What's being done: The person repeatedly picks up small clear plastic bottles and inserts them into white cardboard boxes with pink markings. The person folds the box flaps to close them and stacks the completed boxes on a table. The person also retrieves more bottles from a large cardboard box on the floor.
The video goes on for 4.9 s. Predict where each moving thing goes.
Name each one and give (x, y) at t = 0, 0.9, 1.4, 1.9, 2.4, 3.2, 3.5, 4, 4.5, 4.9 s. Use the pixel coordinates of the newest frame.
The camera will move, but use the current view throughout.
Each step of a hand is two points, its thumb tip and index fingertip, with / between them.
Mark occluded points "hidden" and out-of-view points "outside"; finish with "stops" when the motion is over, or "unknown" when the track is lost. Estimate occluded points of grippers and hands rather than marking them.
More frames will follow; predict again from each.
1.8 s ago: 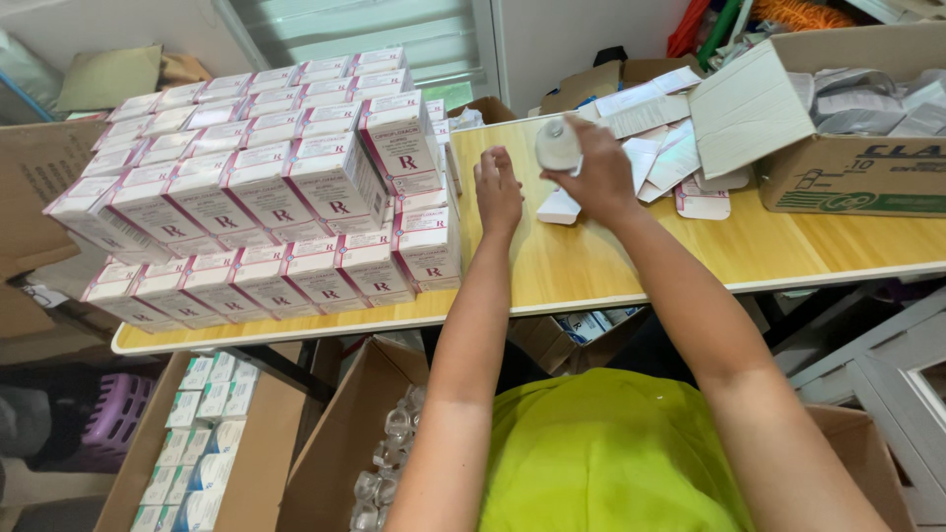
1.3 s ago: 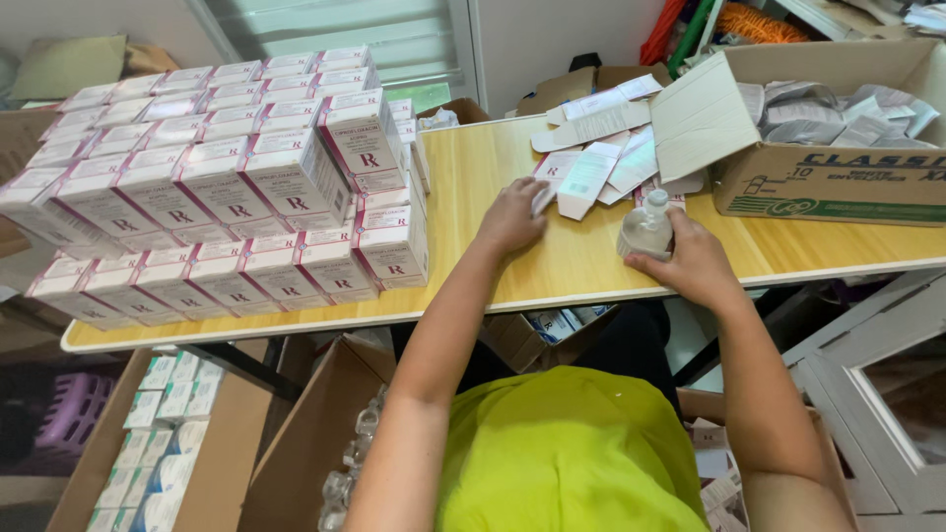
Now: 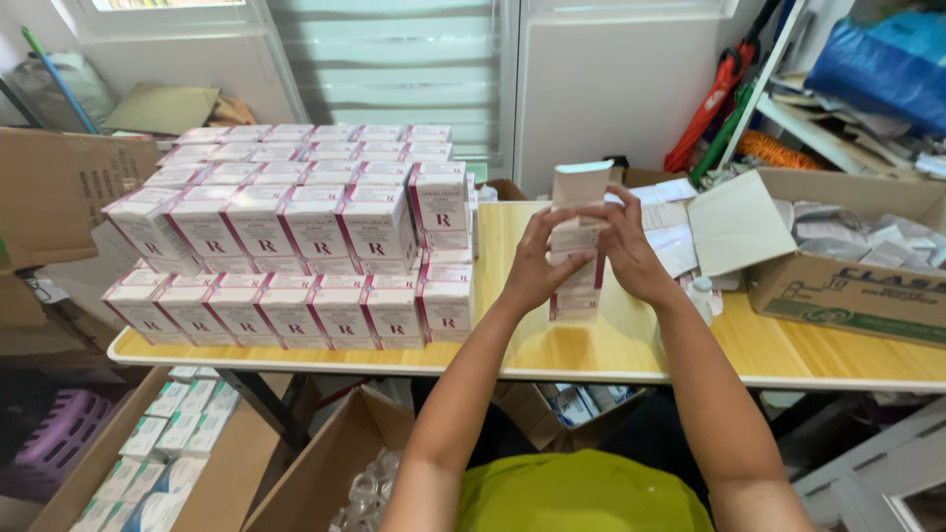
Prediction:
small clear plastic bottle: (698, 303) (698, 303) (698, 303) (698, 303) (698, 303) (698, 303) (698, 303) (698, 303) (666, 314) (652, 318)
white and pink medicine box: (576, 259) (561, 274) (577, 260) (573, 265) (578, 261) (573, 265) (571, 275) (570, 269) (572, 273) (571, 259)
left hand: (589, 259)/(571, 212) (569, 268)/(540, 228) (534, 242)/(552, 228) (585, 282)/(551, 238) (555, 252)/(543, 236) (580, 268)/(542, 234) (579, 275)/(553, 236) stops
right hand: (605, 229)/(587, 212) (589, 275)/(569, 247) (589, 294)/(590, 233) (606, 266)/(600, 232) (587, 265)/(610, 240) (595, 249)/(594, 231) (573, 283)/(582, 242) (681, 285)/(719, 258) (664, 337)/(703, 264) (643, 328)/(663, 279)

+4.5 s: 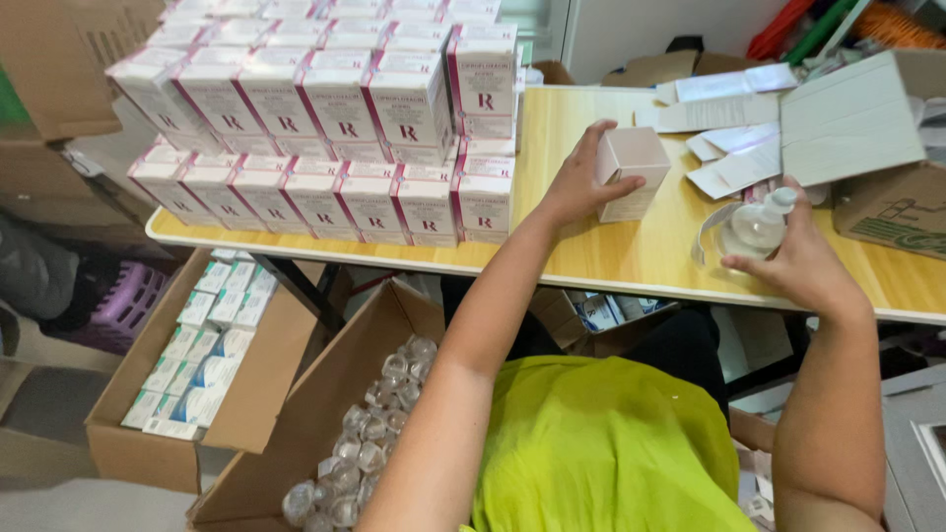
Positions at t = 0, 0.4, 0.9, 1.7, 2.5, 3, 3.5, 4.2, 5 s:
small clear plastic bottle: (755, 229) (738, 233) (674, 204) (743, 183) (712, 205) (685, 203) (666, 183) (661, 190) (655, 191)
white and pink medicine box: (631, 173) (634, 155) (637, 160) (649, 163) (664, 200) (652, 199) stops
left hand: (642, 179)/(612, 118) (645, 178)/(620, 119) (642, 189)/(640, 141) (641, 193)/(621, 125) (643, 215)/(660, 155) (640, 213)/(652, 155) (637, 208)/(639, 145) (631, 216)/(645, 156) (642, 220)/(649, 155)
right hand: (727, 254)/(796, 171) (704, 243)/(741, 187) (643, 225)/(688, 166) (703, 203)/(740, 171) (686, 236)/(701, 165) (670, 235)/(680, 169) (653, 221)/(682, 156) (649, 218)/(670, 172) (681, 207)/(665, 185)

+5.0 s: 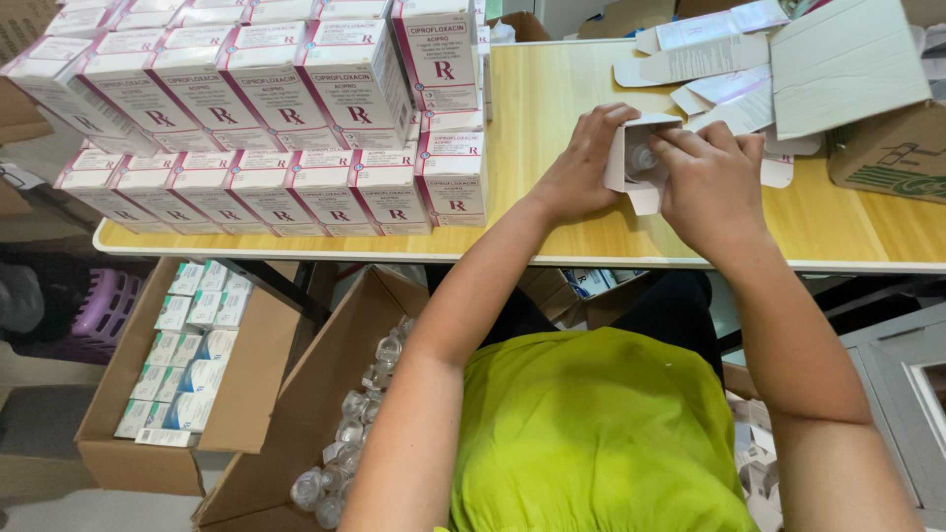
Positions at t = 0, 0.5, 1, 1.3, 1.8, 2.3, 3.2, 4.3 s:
small clear plastic bottle: (643, 155) (645, 157) (639, 149) (639, 147) (639, 142) (627, 101) hidden hidden
white and pink medicine box: (637, 160) (638, 159) (638, 154) (638, 155) (639, 144) (619, 118) (622, 124) (627, 133)
left hand: (631, 186)/(635, 114) (623, 183)/(639, 114) (626, 180)/(633, 108) (627, 182)/(633, 110) (618, 180)/(627, 92) (586, 132)/(575, 69) (614, 147)/(612, 93) (619, 155)/(605, 76)
right hand: (673, 169)/(654, 146) (667, 178)/(646, 136) (660, 189)/(636, 180) (661, 193)/(637, 174) (689, 134)/(672, 117) (675, 134)/(660, 138) (659, 81)/(664, 77) (633, 127)/(637, 95)

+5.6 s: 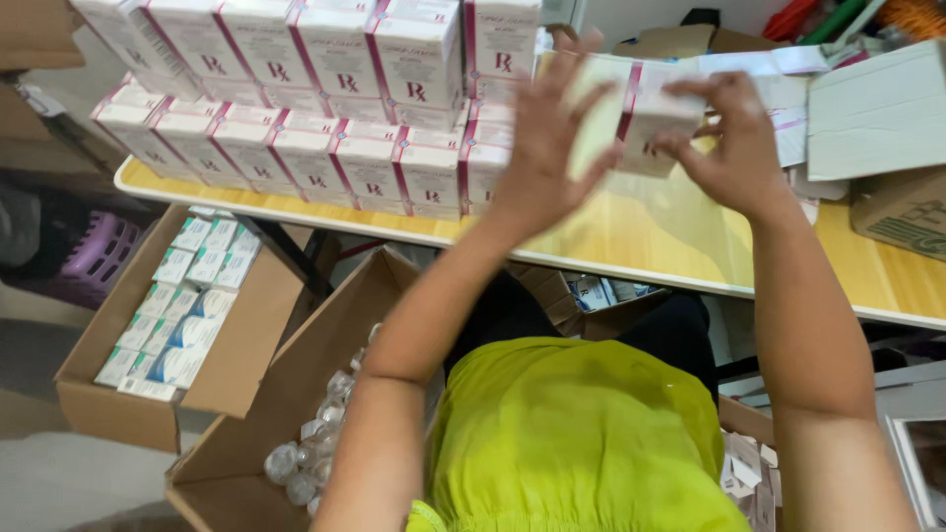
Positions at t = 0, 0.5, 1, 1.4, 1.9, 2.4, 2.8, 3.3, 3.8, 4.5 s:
white and pink medicine box: (655, 117) (503, 80) (500, 73) (495, 70) (493, 66) (495, 62) (497, 61) (473, 78) (475, 73) (476, 70)
row of white and pink medicine boxes: (269, 41) (269, 41) (269, 41) (269, 41) (269, 41) (269, 41) (269, 42) (233, 46) stops
left hand: (615, 152)/(608, 85) (449, 90)/(418, 23) (457, 101)/(425, 17) (458, 96)/(416, 15) (294, 47)/outside (234, 63)/outside (208, 54)/outside (356, 84)/(299, 4) (345, 77)/outside (426, 108)/(401, 22)
right hand: (656, 138)/(673, 87) (506, 93)/(534, 37) (474, 115)/(555, 24) (477, 110)/(556, 28) (485, 124)/(553, 6) (490, 129)/(527, 4) (489, 125)/(529, 3) (465, 130)/(505, 19) (471, 134)/(511, 15) (472, 124)/(514, 0)

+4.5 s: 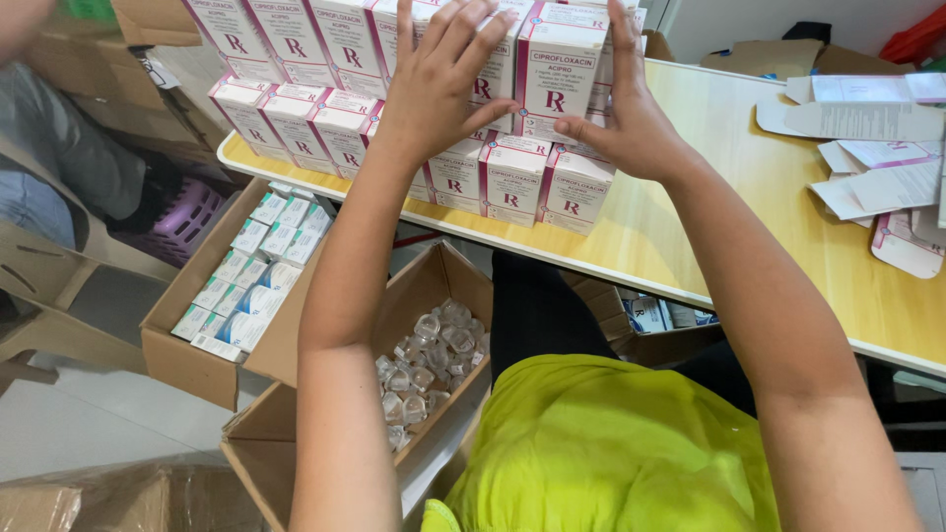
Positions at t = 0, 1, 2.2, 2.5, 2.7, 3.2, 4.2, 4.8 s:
white and pink medicine box: (563, 74) (558, 65) (558, 65) (560, 56) (551, 58) (542, 61) (540, 56) (539, 52)
row of white and pink medicine boxes: (350, 37) (343, 32) (350, 22) (340, 12) (339, 15) (336, 19) (339, 23) (343, 25)
left hand: (512, 109)/(503, 21) (214, 7)/(166, 9) (184, 4)/(185, 2) (187, 16)/(220, 12) (197, 22)/(212, 16) (201, 25)/(215, 19) (213, 36)/(231, 34) (211, 42)/(236, 46)
right hand: (555, 128)/(620, 5) outside outside outside outside outside outside outside

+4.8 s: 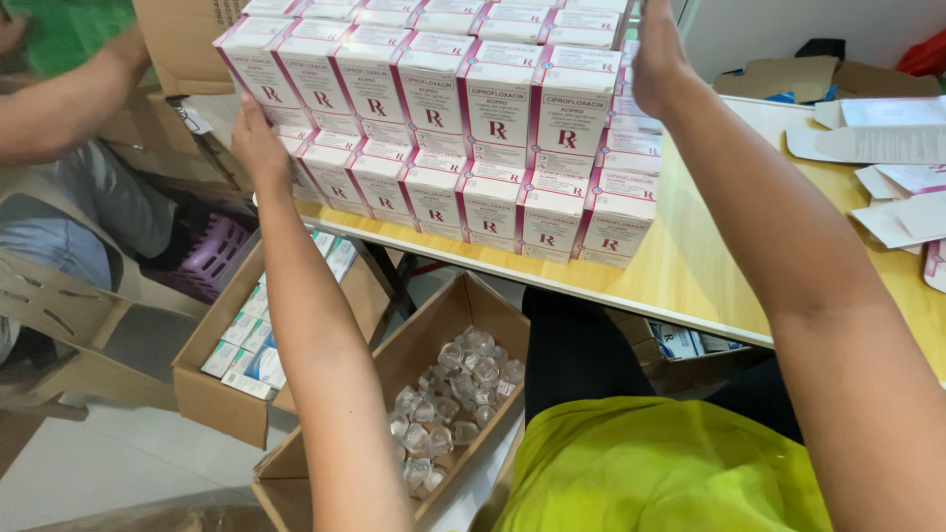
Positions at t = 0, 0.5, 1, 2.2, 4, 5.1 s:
left hand: (243, 94)/(264, 95) (250, 93)/(263, 90) (250, 89)/(266, 90) (259, 34)/(302, 38) unknown
right hand: outside outside (601, 10)/(608, 4) (653, 16)/(626, 11) (565, 146)/(563, 78) (409, 403)/(411, 397)

